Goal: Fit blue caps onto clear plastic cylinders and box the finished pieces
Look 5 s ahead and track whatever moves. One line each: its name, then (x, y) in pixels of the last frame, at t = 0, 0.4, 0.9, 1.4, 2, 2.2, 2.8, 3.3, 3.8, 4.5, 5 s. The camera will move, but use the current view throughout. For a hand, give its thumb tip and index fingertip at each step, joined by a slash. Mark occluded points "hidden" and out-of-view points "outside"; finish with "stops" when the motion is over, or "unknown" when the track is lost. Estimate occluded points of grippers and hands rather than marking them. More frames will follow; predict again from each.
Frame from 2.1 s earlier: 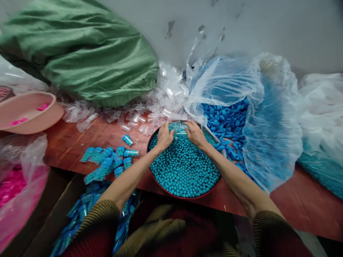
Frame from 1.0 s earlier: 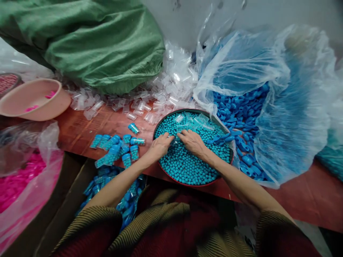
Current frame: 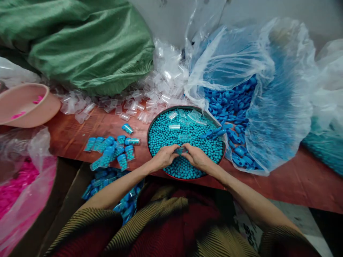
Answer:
left hand: (177, 155)/(180, 151) (178, 162)/(181, 160) (186, 167)/(184, 165) (181, 161)/(182, 157) (180, 160)/(182, 155) (180, 157)/(184, 151) (181, 154)/(185, 141) (183, 149)/(183, 145) (177, 153)/(179, 143) (182, 152)/(183, 140) (178, 154)/(183, 143)
right hand: (183, 154)/(182, 150) (187, 158)/(181, 159) (189, 162)/(182, 162) (185, 155)/(182, 157) (188, 139)/(190, 133) (186, 141)/(185, 138) (189, 141)/(185, 140) (179, 145)/(179, 132) (178, 130)/(175, 128) (176, 142)/(177, 130) (187, 122)/(184, 122)

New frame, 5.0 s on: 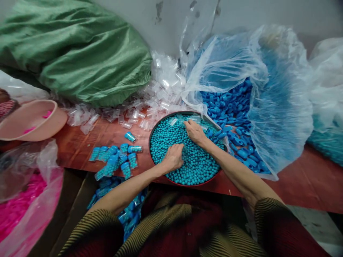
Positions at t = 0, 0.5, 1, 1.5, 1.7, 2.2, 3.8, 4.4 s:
clear plastic cylinder: (186, 123) (180, 139) (179, 137) (179, 136) (179, 136) (178, 136) hidden hidden
left hand: (180, 159)/(184, 148) (181, 161)/(185, 145) (181, 162)/(183, 149) (182, 164)/(185, 145) (182, 164)/(184, 147) (181, 162)/(182, 147) (187, 159)/(188, 142) (164, 145)/(162, 129)
right hand: (187, 127)/(184, 126) (186, 143)/(179, 142) (177, 137)/(176, 132) (188, 145)/(187, 148) (185, 147)/(183, 149) (177, 140)/(178, 136) (180, 136)/(178, 129) (169, 158)/(168, 157)

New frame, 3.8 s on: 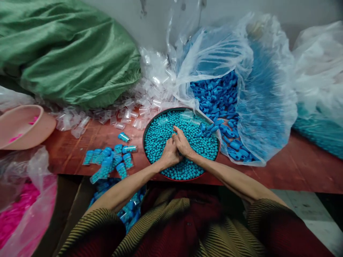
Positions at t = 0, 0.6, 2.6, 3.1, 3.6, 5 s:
left hand: (183, 154)/(183, 138) (159, 143)/(156, 126) (177, 142)/(162, 125) (178, 143)/(165, 128) (183, 139)/(176, 127) (175, 143)/(174, 140)
right hand: (173, 132)/(172, 125) (165, 155)/(164, 154) (161, 118)/(161, 121) (165, 115)/(165, 123) (158, 132)/(160, 129) (191, 135)/(190, 132)

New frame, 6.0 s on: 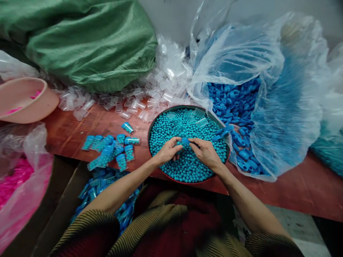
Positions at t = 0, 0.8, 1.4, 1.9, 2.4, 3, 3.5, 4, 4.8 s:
clear plastic cylinder: (180, 146) (182, 150) (182, 153) (181, 150) (182, 153) (131, 147) stops
blue plastic cap: (185, 142) (186, 145) (186, 149) (184, 146) (184, 149) (137, 144) stops
blue plastic cap: hidden hidden hidden hidden hidden hidden (198, 141) (200, 134) (187, 137)
left hand: (185, 146)/(183, 141) (187, 151)/(186, 137) (189, 152)/(189, 144) (187, 152)/(186, 139) (190, 152)/(189, 145) (138, 147)/(137, 139) (182, 140)/(180, 133) (184, 141)/(183, 138) (187, 142)/(186, 134)
right hand: (190, 144)/(185, 142) (192, 147)/(188, 147) (190, 152)/(187, 154) (191, 144)/(188, 133) (178, 162)/(183, 139) (201, 145)/(196, 143) (199, 142)/(199, 140) (199, 137)/(196, 131) (190, 140)/(187, 139)

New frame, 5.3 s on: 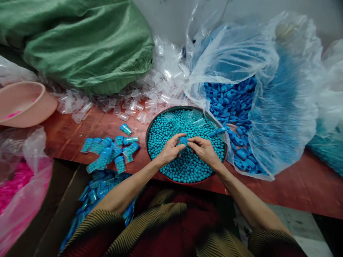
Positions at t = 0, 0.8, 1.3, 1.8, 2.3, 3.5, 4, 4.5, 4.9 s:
clear plastic cylinder: (180, 146) (179, 149) (179, 150) (179, 149) (177, 149) (141, 143) stops
blue plastic cap: (183, 141) (183, 144) (182, 147) (180, 144) (178, 144) (134, 140) stops
clear plastic cylinder: hidden hidden hidden hidden hidden (177, 135) (177, 134) (180, 137) (177, 143)
blue plastic cap: hidden hidden hidden hidden hidden hidden (193, 130) (185, 132) (180, 140)
left hand: (188, 146)/(187, 135) (187, 150)/(186, 139) (183, 153)/(185, 144) (185, 149)/(185, 139) (182, 147)/(182, 143) (181, 138)/(179, 135) (180, 137)/(179, 136) (184, 139)/(183, 130) (183, 143)/(182, 136)
right hand: (187, 142)/(184, 143) (187, 145)/(185, 147) (187, 147)/(184, 134) (174, 161)/(180, 138) (172, 159)/(177, 141) (197, 136)/(197, 138) (191, 133)/(190, 131) (188, 133)/(185, 134) (184, 143)/(182, 145)

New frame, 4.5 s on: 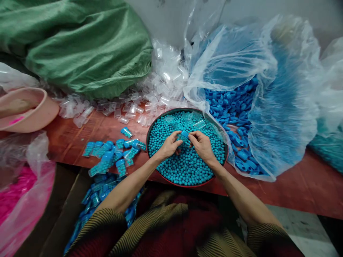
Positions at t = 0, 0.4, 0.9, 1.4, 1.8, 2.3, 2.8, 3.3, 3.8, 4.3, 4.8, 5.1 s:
clear plastic cylinder: (180, 139) (177, 145) (179, 148) (179, 148) (176, 149) (174, 147) (174, 149) (144, 142) (119, 143) stops
blue plastic cap: (185, 135) (180, 143) (182, 144) (180, 143) (177, 145) (174, 143) (175, 145) (149, 139) (121, 138) stops
handful of blue plastic caps: hidden hidden hidden hidden hidden hidden hidden hidden (222, 110) (210, 128) stops
left hand: (184, 141)/(183, 132) (184, 146)/(182, 139) (184, 148)/(182, 140) (184, 147)/(182, 140) (183, 148)/(182, 140) (182, 150)/(178, 137) (181, 150)/(179, 143) (153, 144)/(150, 135) (144, 139)/(145, 134) (182, 135)/(180, 130) (182, 137)/(180, 132) (182, 137)/(181, 133)
right hand: (188, 135)/(185, 137) (184, 145)/(182, 147) (189, 141)/(185, 133) (174, 157)/(179, 138) (171, 157)/(177, 138) (169, 161)/(174, 134) (171, 160)/(173, 138) (198, 123)/(200, 111) (219, 112)/(219, 106) (212, 117)/(209, 114) (201, 132)/(196, 129) (189, 136)/(194, 137)

